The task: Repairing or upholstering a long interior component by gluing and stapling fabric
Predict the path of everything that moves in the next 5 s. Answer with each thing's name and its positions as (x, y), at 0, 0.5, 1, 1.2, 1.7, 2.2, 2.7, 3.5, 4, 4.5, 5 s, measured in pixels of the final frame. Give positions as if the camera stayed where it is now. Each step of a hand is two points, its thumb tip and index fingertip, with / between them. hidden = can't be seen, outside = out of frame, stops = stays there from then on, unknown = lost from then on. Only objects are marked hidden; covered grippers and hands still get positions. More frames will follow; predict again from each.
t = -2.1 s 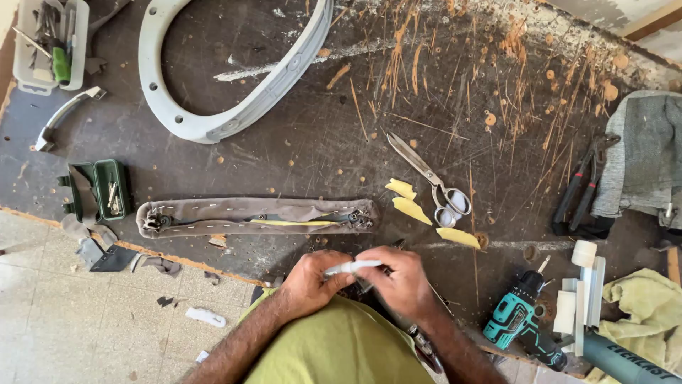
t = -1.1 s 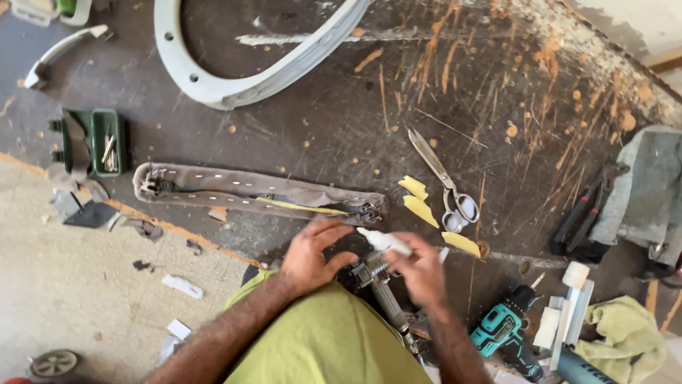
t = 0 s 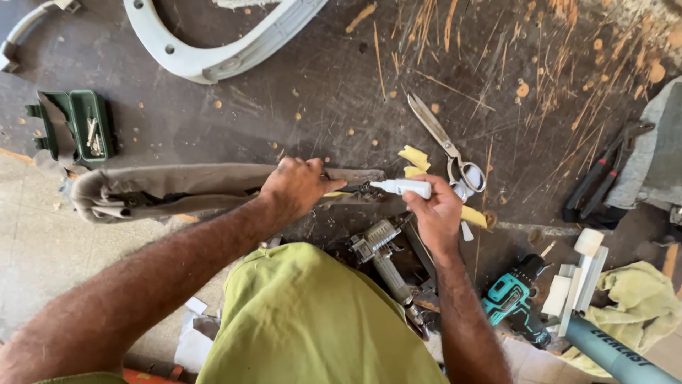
white glue bottle: (405, 188) (385, 183) (382, 185) (381, 185) (383, 187) (386, 192) (390, 189) (397, 186) stops
long fabric-covered trim piece: (237, 189) (237, 180) (237, 177) (235, 175) (236, 173) (236, 166) stops
left hand: (311, 191)/(342, 180) (317, 184)/(342, 181) (318, 184)/(345, 179) (318, 183)/(344, 178) (318, 183)/(345, 177) (328, 184)/(344, 175) (328, 183)/(347, 175) (323, 182)/(347, 176) (320, 183)/(346, 177) stops
right hand: (403, 193)/(413, 180) (378, 188)/(386, 175) (376, 188)/(383, 177) (376, 188)/(383, 177) (377, 192)/(384, 179) (380, 197)/(388, 183) (385, 195)/(393, 181) (394, 192)/(403, 179) (389, 191)/(399, 179) stops

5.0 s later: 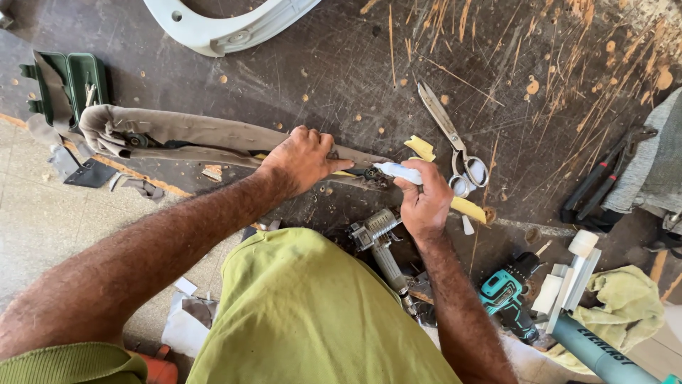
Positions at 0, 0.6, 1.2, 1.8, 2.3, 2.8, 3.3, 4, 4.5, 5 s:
white glue bottle: (400, 172) (396, 174) (400, 181) (402, 179) (400, 180) (398, 183) (394, 184) (390, 183) (397, 184) (388, 175)
right hand: (395, 177)/(405, 164) (392, 178)/(400, 167) (394, 187)/(405, 174) (396, 184)/(407, 173) (395, 184)/(406, 173) (393, 188)/(404, 178) (388, 189)/(399, 179) (384, 187)/(395, 177) (393, 187)/(403, 178) (382, 181)/(393, 168)

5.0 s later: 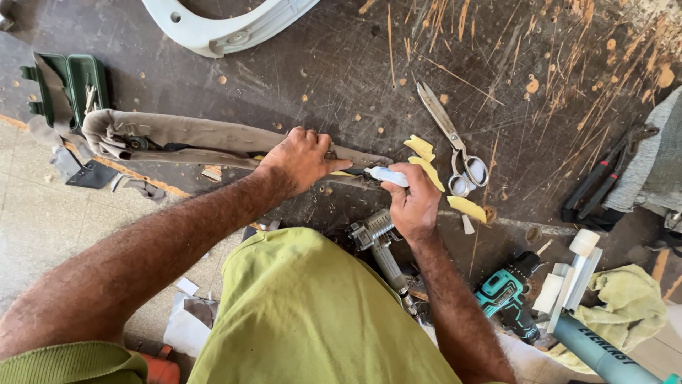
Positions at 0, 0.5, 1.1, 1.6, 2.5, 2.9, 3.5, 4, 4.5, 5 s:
white glue bottle: (388, 175) (399, 176) (424, 175) (462, 169) (452, 159) stops
right hand: (382, 180)/(392, 168) (393, 180)/(404, 169) (430, 185)/(440, 178) (451, 173)/(469, 161) (409, 187)/(411, 183) (381, 184)/(378, 160) (378, 185)/(377, 166) (376, 185)/(376, 168) (380, 204)/(389, 179) (410, 226)/(412, 221)

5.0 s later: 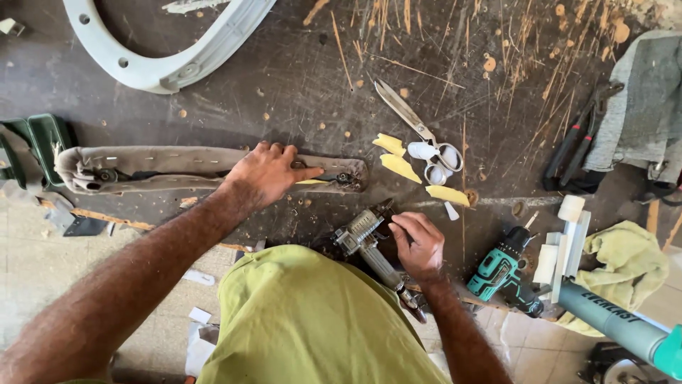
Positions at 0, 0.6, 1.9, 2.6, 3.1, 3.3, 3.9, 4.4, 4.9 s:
long fabric-covered trim piece: (213, 169) (214, 170) (234, 181) stops
large metal scissors: (422, 131) (426, 130) (438, 160) (438, 160) (438, 160) (438, 160) (439, 159) (442, 197) (370, 321)
gray-brown fabric scrap: (21, 155) (21, 155) (21, 155) (183, 229) (314, 290) (316, 290) (279, 278) (226, 313) outside
left hand: (286, 178)/(316, 173) (284, 188)/(320, 170) (38, 190)/(40, 190) (53, 178)/(67, 186) (302, 311)/(282, 323) (318, 316)/(312, 315) (276, 310)/(273, 312) (208, 336)/(224, 346) outside
right hand: (390, 223)/(392, 219) (432, 166)/(441, 156) (441, 212)/(446, 211) (371, 233)/(372, 229) (316, 308)/(326, 301) (313, 309)/(325, 306) (424, 199)/(435, 193) (436, 233)/(437, 222) (363, 365)/(365, 349)

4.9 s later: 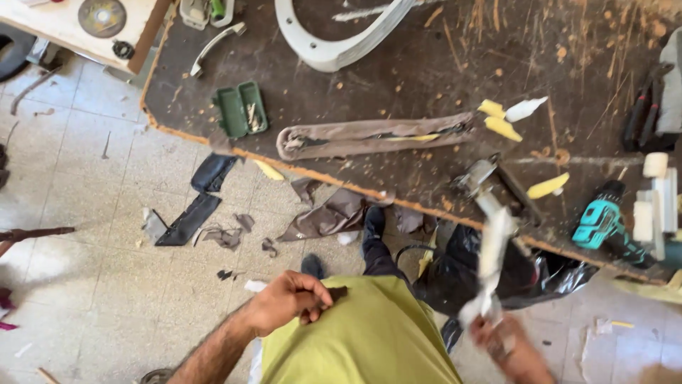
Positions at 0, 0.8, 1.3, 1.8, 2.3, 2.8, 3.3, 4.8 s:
large metal scissors: (489, 272) (367, 335) (366, 336) (382, 345) (520, 219) (561, 148) stops
gray-brown fabric scrap: (335, 294) (276, 286) (288, 322) (329, 343) (388, 231) (442, 157) (480, 160) (461, 131)
left hand: (317, 305)/(330, 308) (278, 306)/(286, 272) (299, 323)/(314, 287) (353, 342)/(374, 317) (401, 244)/(412, 215) (455, 184)/(453, 168) (479, 178)/(473, 178) (453, 130)/(448, 134)
right hand: (485, 321)/(482, 307) outside/(392, 370) (411, 373)/(402, 374) outside/(421, 378) (512, 244)/(514, 253) (548, 174)/(558, 164) (479, 169)/(475, 157) (463, 137)/(470, 135)

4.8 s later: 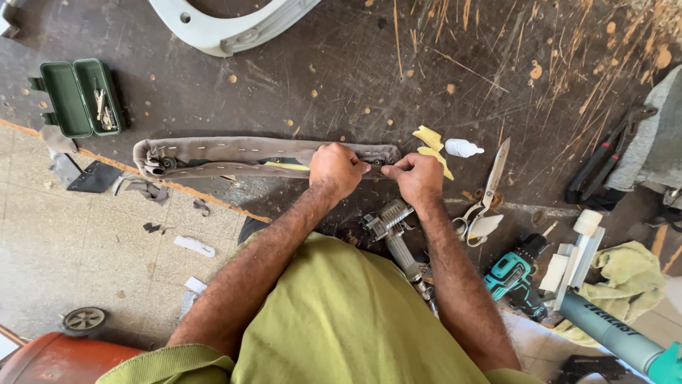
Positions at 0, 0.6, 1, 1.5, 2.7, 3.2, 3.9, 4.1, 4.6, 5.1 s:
left hand: (366, 167)/(361, 169) (366, 164)/(361, 166) (364, 161)/(357, 161) (366, 165)/(351, 157) (361, 164)/(355, 161) (366, 167)/(368, 170) (358, 195)/(373, 170) (357, 197)/(373, 169) (354, 201)/(373, 172) (359, 204)/(372, 171)
right hand: (383, 170)/(392, 167) (382, 169)/(401, 163) (383, 169)/(400, 162) (385, 170)/(401, 164) (390, 171)/(382, 173) (388, 196)/(380, 173) (388, 193)/(378, 169) (386, 193)/(378, 169) (393, 198)/(380, 172) (400, 205)/(379, 175)

